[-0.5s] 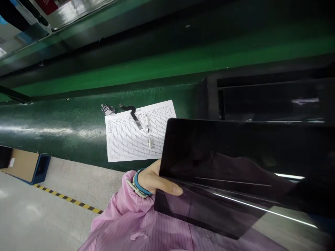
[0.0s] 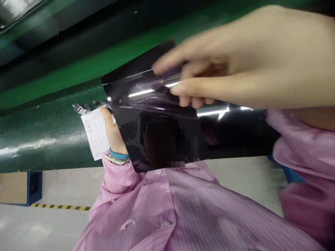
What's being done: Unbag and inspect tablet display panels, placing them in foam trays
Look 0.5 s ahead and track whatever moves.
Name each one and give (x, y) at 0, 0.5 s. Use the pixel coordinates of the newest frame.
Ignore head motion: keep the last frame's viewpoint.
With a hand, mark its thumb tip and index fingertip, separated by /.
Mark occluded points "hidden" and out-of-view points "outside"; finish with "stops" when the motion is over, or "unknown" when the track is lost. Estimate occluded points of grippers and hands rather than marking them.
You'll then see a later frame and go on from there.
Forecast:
clear protective film: (154, 94) (132, 118)
left hand: (105, 103)/(129, 96) (102, 93)/(120, 86)
right hand: (176, 83)/(154, 54) (116, 38)/(109, 17)

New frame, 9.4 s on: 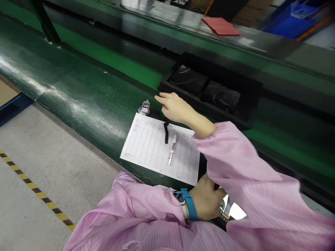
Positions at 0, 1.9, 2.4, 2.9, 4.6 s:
tablet display panel: (230, 208) (259, 191) (271, 192) (290, 195) hidden
right hand: (163, 107)/(154, 100) (280, 189)/(277, 197) unknown

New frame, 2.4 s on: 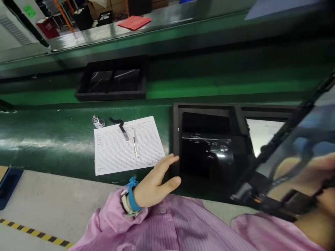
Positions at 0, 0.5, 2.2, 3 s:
tablet display panel: (207, 145) (202, 143) hidden (102, 122)
left hand: (179, 175)/(177, 156) (100, 129)/(97, 120) unknown

